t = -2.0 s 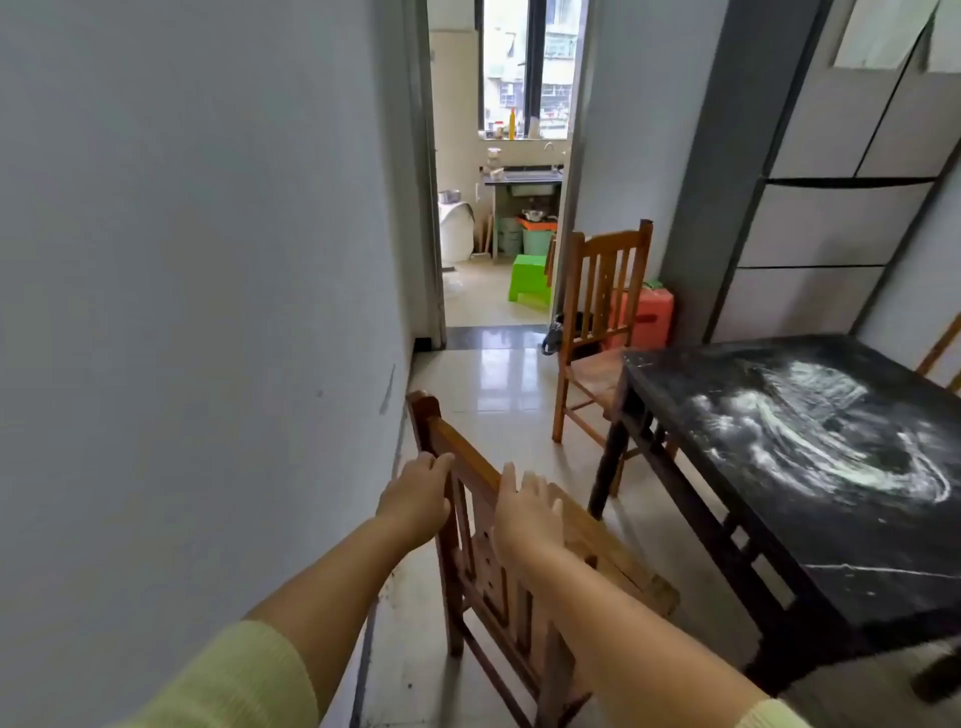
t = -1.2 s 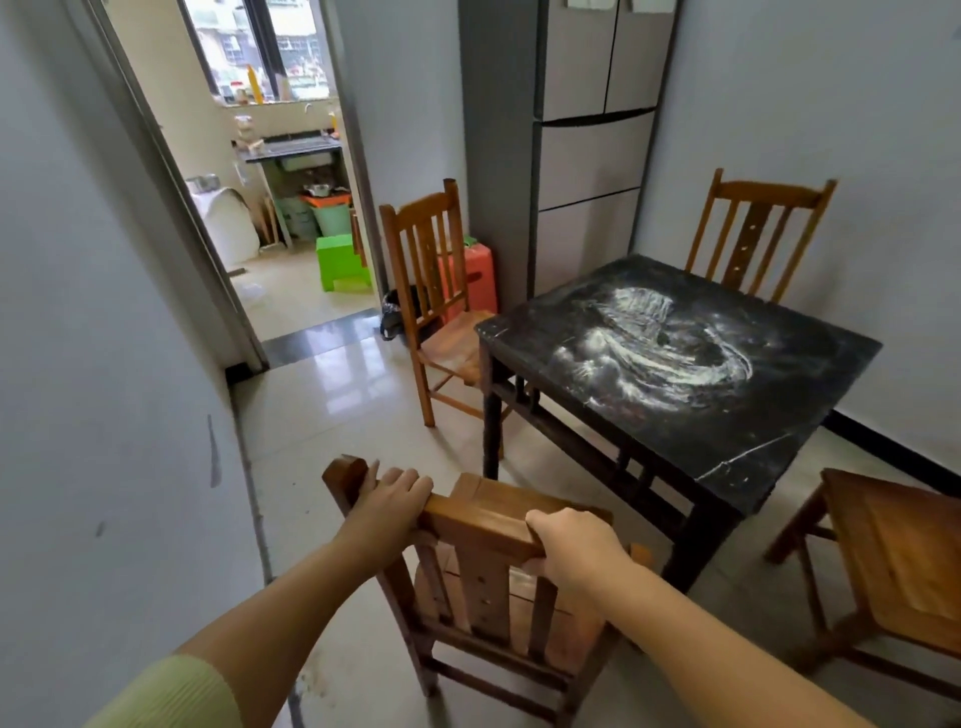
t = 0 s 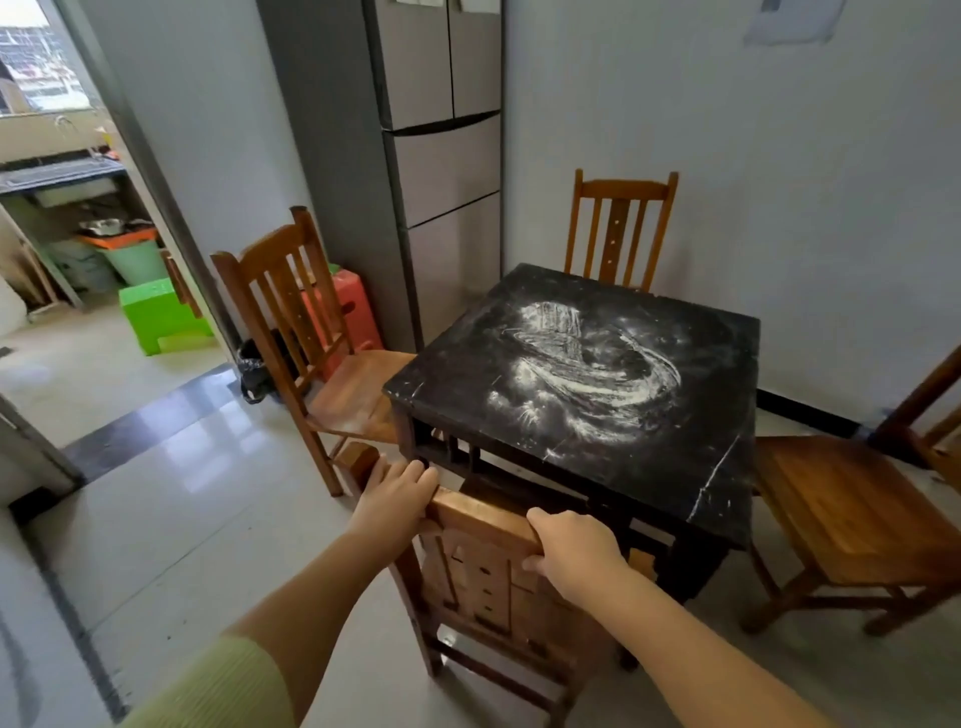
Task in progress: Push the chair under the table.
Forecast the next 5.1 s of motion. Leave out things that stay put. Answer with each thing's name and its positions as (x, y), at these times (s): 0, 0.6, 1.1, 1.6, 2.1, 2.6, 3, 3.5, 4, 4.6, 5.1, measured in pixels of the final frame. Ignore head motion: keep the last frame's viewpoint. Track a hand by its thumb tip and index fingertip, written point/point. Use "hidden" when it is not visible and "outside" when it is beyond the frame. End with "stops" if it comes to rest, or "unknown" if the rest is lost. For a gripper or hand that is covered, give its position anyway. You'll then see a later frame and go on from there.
wooden slat-back chair: (488, 597) (499, 593) (566, 702) stops
wooden slat-back chair with dark post cap: (308, 348) (308, 348) (308, 348) (308, 348) (308, 348) (308, 348) (308, 348) (320, 337) (319, 340) (331, 331) (333, 356)
left hand: (440, 517)/(439, 482) (460, 517)/(456, 474) (326, 411)/(320, 398) (157, 345)/(159, 334) (145, 265)/(145, 263) (187, 226)/(195, 224) (248, 227)/(263, 221) (283, 251)/(301, 245) (292, 252)/(299, 241) (306, 241)/(317, 235) (300, 264)/(313, 254)
right hand: (535, 549)/(534, 533) (527, 543)/(544, 529) (336, 403)/(349, 401) (196, 356)/(214, 360) (171, 264)/(179, 265) (204, 215)/(215, 223) (259, 229)/(274, 211) (273, 251)/(294, 241) (260, 254)/(266, 257) (277, 244)/(285, 250) (273, 262)/(286, 270)

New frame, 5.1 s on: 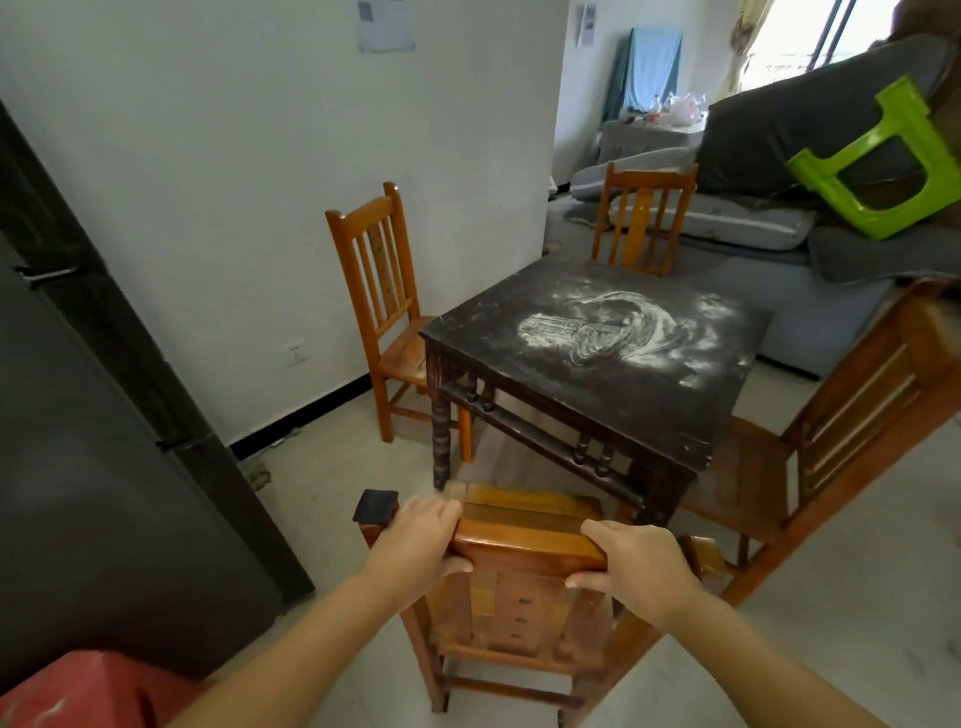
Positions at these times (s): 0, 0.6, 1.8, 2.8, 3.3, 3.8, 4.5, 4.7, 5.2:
wooden slat-back chair with dark post cap: (521, 615) (484, 559) (485, 517) (495, 490) stops
left hand: (474, 558)/(456, 524) (442, 478)/(427, 454) (423, 417)/(421, 396) (389, 306)/(388, 308) (414, 272)/(414, 273) (425, 238)/(427, 242) (384, 207)/(392, 208) (382, 214)/(393, 213) (384, 224)/(388, 215)
right hand: (556, 573)/(577, 547) (500, 495)/(521, 480) (466, 437)/(488, 427) (424, 312)/(434, 320) (429, 280)/(434, 289) (427, 255)/(427, 260) (386, 219)/(390, 226) (362, 209)/(372, 215) (362, 226)/(381, 209)

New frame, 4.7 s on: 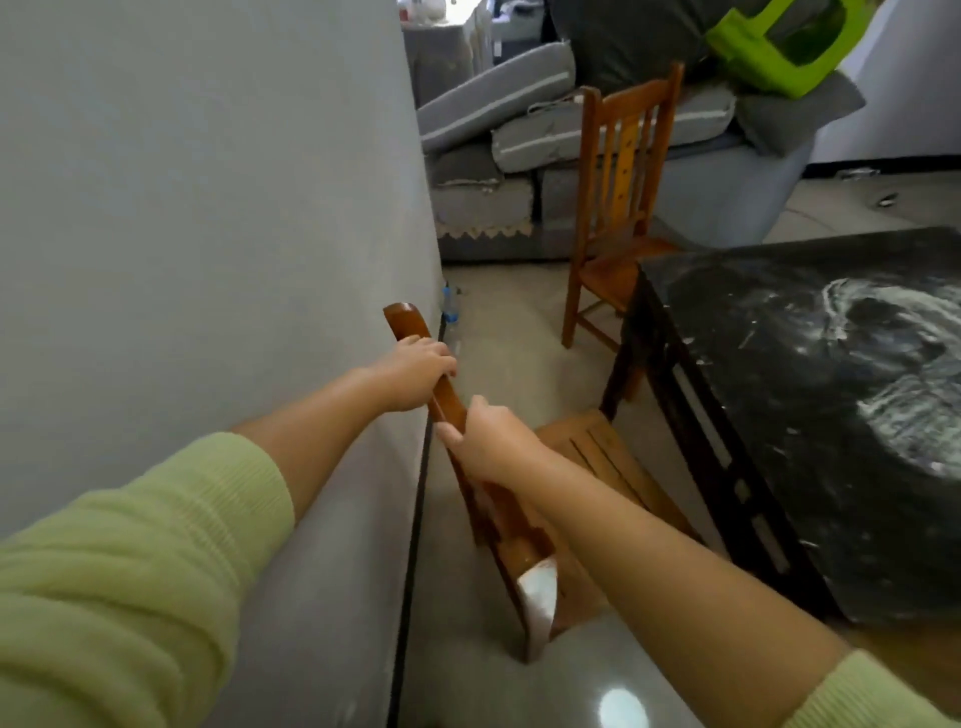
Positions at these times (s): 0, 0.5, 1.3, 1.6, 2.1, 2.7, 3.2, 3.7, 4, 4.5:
wooden slat-back chair: (503, 518) (511, 508) (604, 438) (600, 459) (624, 487) stops
left hand: (439, 390)/(458, 372) (454, 407)/(456, 383) (596, 331)/(607, 313) (579, 354)/(583, 335) (624, 355)/(616, 335) (576, 210)/(561, 220) (569, 155)/(556, 157) (603, 81)/(595, 92) (603, 69)/(613, 72) (633, 97)/(660, 89)
right hand: (440, 427)/(462, 420) (493, 475)/(495, 398) (633, 395)/(653, 335) (623, 410)/(628, 353) (636, 355)/(663, 327) (597, 233)/(599, 245) (586, 181)/(583, 192) (614, 126)/(614, 139) (612, 82)/(618, 100) (623, 102)/(633, 112)

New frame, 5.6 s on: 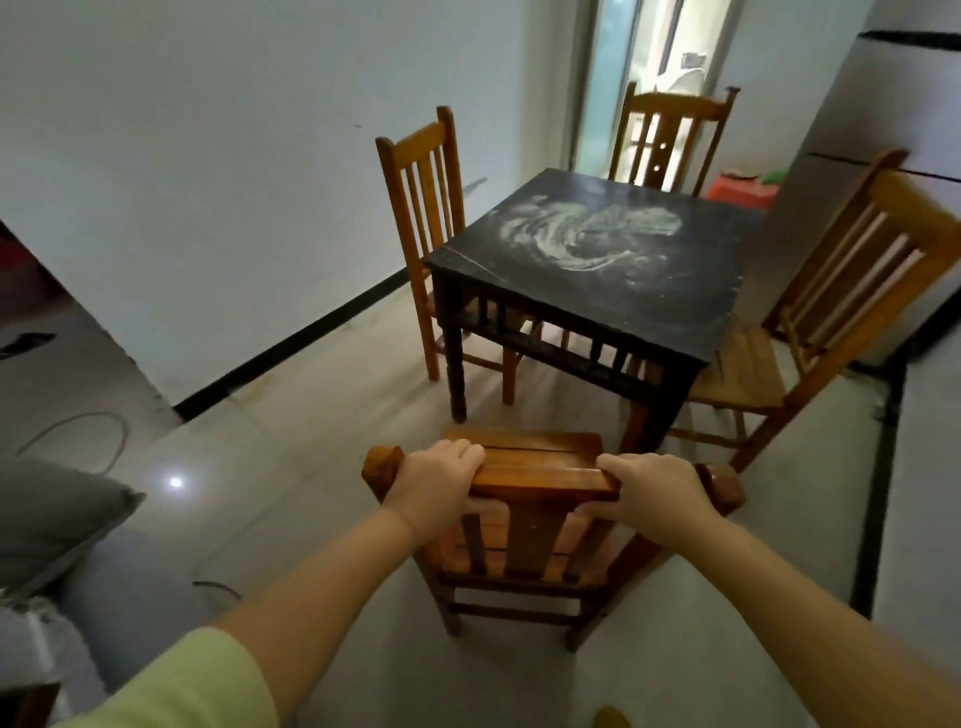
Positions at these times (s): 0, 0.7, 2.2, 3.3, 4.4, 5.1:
wooden slat-back chair: (530, 540) (494, 430) (500, 398) stops
left hand: (508, 503)/(474, 468) (466, 326)/(449, 305) (470, 309)/(457, 290) (450, 303)/(450, 288) (453, 301)/(455, 285) (454, 304)/(459, 287)
right hand: (568, 500)/(598, 481) (505, 333)/(536, 329) (498, 313)/(520, 312) (497, 327)/(516, 318) stops

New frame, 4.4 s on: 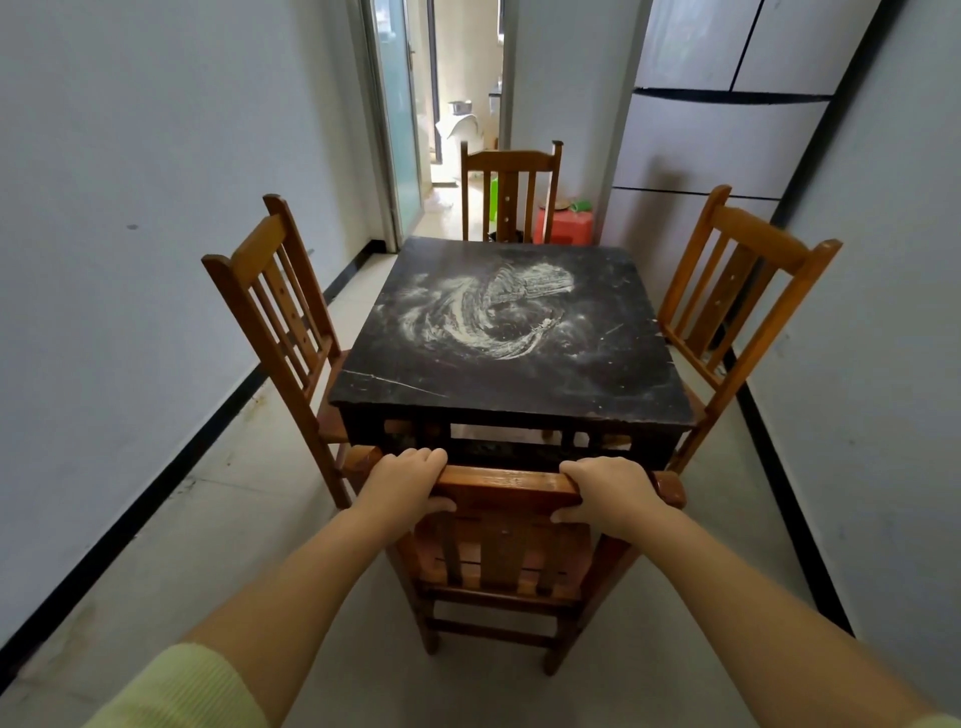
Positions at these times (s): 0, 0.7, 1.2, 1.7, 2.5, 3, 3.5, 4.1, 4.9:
wooden slat-back chair: (296, 338) (296, 338) (296, 338) (296, 338) (296, 338) (296, 338) (293, 321) (295, 316) (293, 297)
left hand: (461, 489)/(451, 462) (466, 493)/(457, 462) (463, 440)/(441, 418) (234, 436)/(220, 438) (85, 323)/(76, 329) (109, 272)/(109, 273) (228, 228)/(241, 222) (272, 249)/(284, 248) (285, 236)/(303, 233)
right hand: (546, 507)/(559, 483) (550, 506)/(562, 483) (475, 457)/(500, 434) (247, 424)/(275, 419) (107, 314)/(134, 316) (129, 261)/(152, 267) (258, 246)/(281, 236) (252, 250)/(264, 256) (263, 246)/(271, 258)

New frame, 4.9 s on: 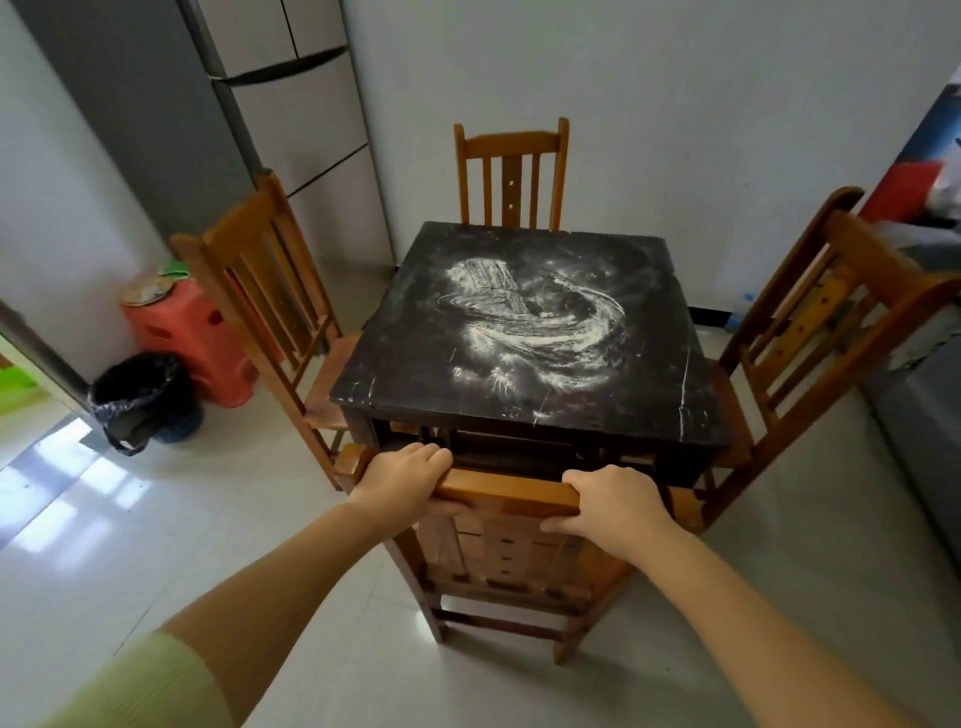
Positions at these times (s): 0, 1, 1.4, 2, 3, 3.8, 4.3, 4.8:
wooden slat-back chair: (508, 558) (501, 550) (503, 553) (501, 561) (485, 561) stops
wooden slat-back chair with dark post cap: (285, 330) (285, 330) (285, 330) (285, 330) (285, 330) (285, 330) (285, 330) (303, 316)
left hand: (473, 497)/(452, 469) (464, 485)/(445, 453) (464, 485)/(447, 456) (464, 498)/(447, 467) (274, 417)/(269, 402) (111, 307)/(102, 305) (106, 247)/(112, 241) (202, 190)/(217, 180)
right hand: (535, 518)/(570, 499) (524, 505)/(557, 486) (527, 506)/(558, 487) (526, 519)/(560, 503) (322, 404)/(342, 406) (141, 310)/(158, 314) (122, 250)/(136, 257) (218, 188)/(240, 188)

